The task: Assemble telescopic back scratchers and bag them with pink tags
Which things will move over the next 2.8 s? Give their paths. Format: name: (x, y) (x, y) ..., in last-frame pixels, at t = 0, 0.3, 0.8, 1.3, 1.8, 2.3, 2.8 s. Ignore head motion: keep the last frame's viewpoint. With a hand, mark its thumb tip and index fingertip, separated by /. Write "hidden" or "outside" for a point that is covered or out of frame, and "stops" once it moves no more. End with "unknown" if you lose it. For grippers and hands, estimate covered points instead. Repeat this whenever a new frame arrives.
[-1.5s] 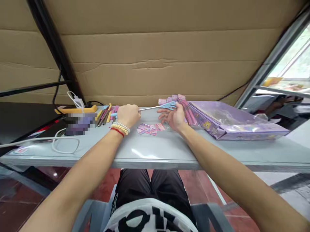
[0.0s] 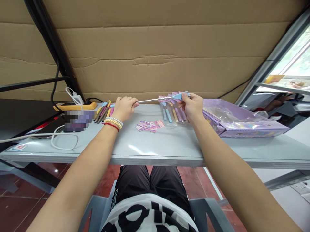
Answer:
light blue telescopic back scratcher: (154, 100) (163, 97) (168, 100) (168, 101) (170, 103) (150, 102) (146, 105)
left hand: (138, 103)/(138, 104) (120, 100)/(122, 102) (116, 102)/(118, 102) (116, 104)/(118, 103) (118, 104)/(121, 104) (139, 105)/(140, 106) (143, 107)/(143, 109)
right hand: (180, 90)/(180, 98) (228, 91)/(220, 95) (243, 100)/(233, 100) (239, 98)/(237, 99) (228, 104)/(241, 102) (168, 105)/(180, 95) unknown

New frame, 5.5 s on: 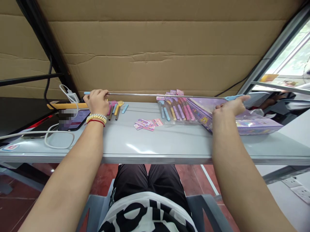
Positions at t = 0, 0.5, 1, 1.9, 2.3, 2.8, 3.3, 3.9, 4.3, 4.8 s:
light blue telescopic back scratcher: (166, 95) (164, 95) (164, 100) (153, 102) (143, 109) (153, 104) (156, 106) (156, 107) stops
left hand: (106, 96)/(110, 94) (107, 94)/(107, 95) (105, 101)/(104, 96) (130, 106)/(128, 106) (141, 110)/(139, 112) (134, 108)/(133, 108) (141, 112)/(136, 116) (141, 115)/(136, 118) (142, 117)/(136, 119) (145, 117)/(137, 121)
right hand: (248, 99)/(236, 100) (241, 97)/(233, 97) (244, 96)/(232, 96) (195, 85)/(187, 97) (156, 108)/(161, 108) (160, 106)/(169, 104) (166, 104)/(173, 104) (165, 105)/(172, 107) stops

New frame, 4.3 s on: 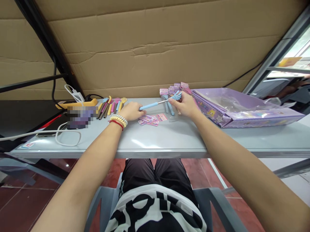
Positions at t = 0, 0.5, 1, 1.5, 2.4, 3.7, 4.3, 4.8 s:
light blue telescopic back scratcher: (160, 102) (160, 103) (161, 104) (161, 103) (163, 101) (172, 110) (172, 113) (170, 114)
left hand: (145, 112)/(140, 115) (149, 113)/(141, 117) (147, 113)/(141, 117) (149, 112)/(142, 117) (151, 111)/(143, 116) (145, 121)/(144, 118) (151, 119)/(146, 116) (147, 113)/(144, 114)

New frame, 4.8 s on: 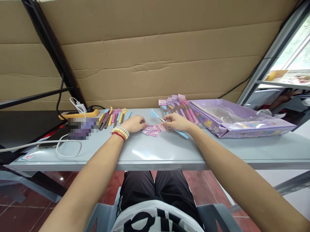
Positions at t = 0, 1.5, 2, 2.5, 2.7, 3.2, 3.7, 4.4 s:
light blue telescopic back scratcher: (169, 124) (157, 110) (145, 105) (144, 107) (144, 107) (142, 107) (143, 108) (137, 104)
clear plastic sleeve bag: hidden hidden hidden hidden (227, 105) (165, 103) (156, 118) (154, 121)
left hand: (146, 124)/(144, 124) (159, 117)/(153, 122) (148, 111)/(143, 116) (147, 112)/(143, 117) (146, 112)/(142, 117) (144, 111)/(139, 117) (145, 112)/(140, 117) (138, 109)/(138, 112)
right hand: (161, 125)/(164, 126) (164, 111)/(164, 110) (214, 114)/(221, 112) unknown

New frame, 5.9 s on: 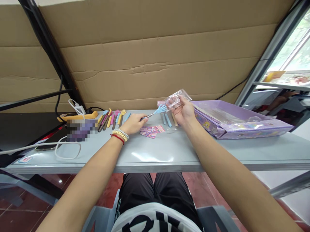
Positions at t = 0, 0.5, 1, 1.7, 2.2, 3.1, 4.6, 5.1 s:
light blue telescopic back scratcher: (149, 116) (151, 115) (158, 109) (168, 105) (165, 105) (138, 112) (140, 109) (134, 106)
clear plastic sleeve bag: (177, 99) (171, 103) (169, 103) (184, 92) (170, 99) (136, 110) (139, 106) (133, 106)
left hand: (147, 118)/(147, 123) (148, 118)/(149, 118) (149, 118)/(148, 114) (148, 120)/(149, 113) (151, 116)/(147, 113) (141, 106)/(137, 111) (147, 114)/(146, 115) (143, 111)/(142, 112)
right hand: (179, 95)/(178, 97) (168, 100)/(166, 101) (164, 99)/(165, 102) (161, 102)/(162, 105) (155, 111)/(157, 112) (150, 130)/(145, 119) (149, 126)/(145, 114) (145, 132)/(144, 116)

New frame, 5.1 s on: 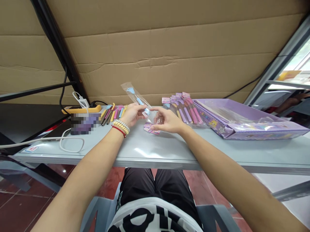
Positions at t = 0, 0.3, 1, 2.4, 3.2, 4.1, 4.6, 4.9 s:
light blue telescopic back scratcher: (139, 101) (139, 102) (141, 101) (149, 100) (151, 101) (154, 113) (153, 110) (153, 106)
clear plastic sleeve bag: (138, 101) (138, 102) (140, 100) (146, 90) (150, 95) (154, 112) (153, 108) (153, 103)
left hand: (148, 107)/(147, 107) (147, 107)/(145, 108) (151, 109)/(148, 108) (156, 120)/(156, 105) (158, 120)/(156, 108) (160, 121)/(154, 123) (159, 121)/(153, 122) (159, 119)/(153, 119)
right hand: (150, 128)/(149, 111) (152, 120)/(151, 118) (151, 119)/(152, 121) (154, 118)/(160, 117) (154, 116)/(161, 116) (152, 123)/(160, 125) (154, 122)/(158, 125) (153, 119)/(159, 123)

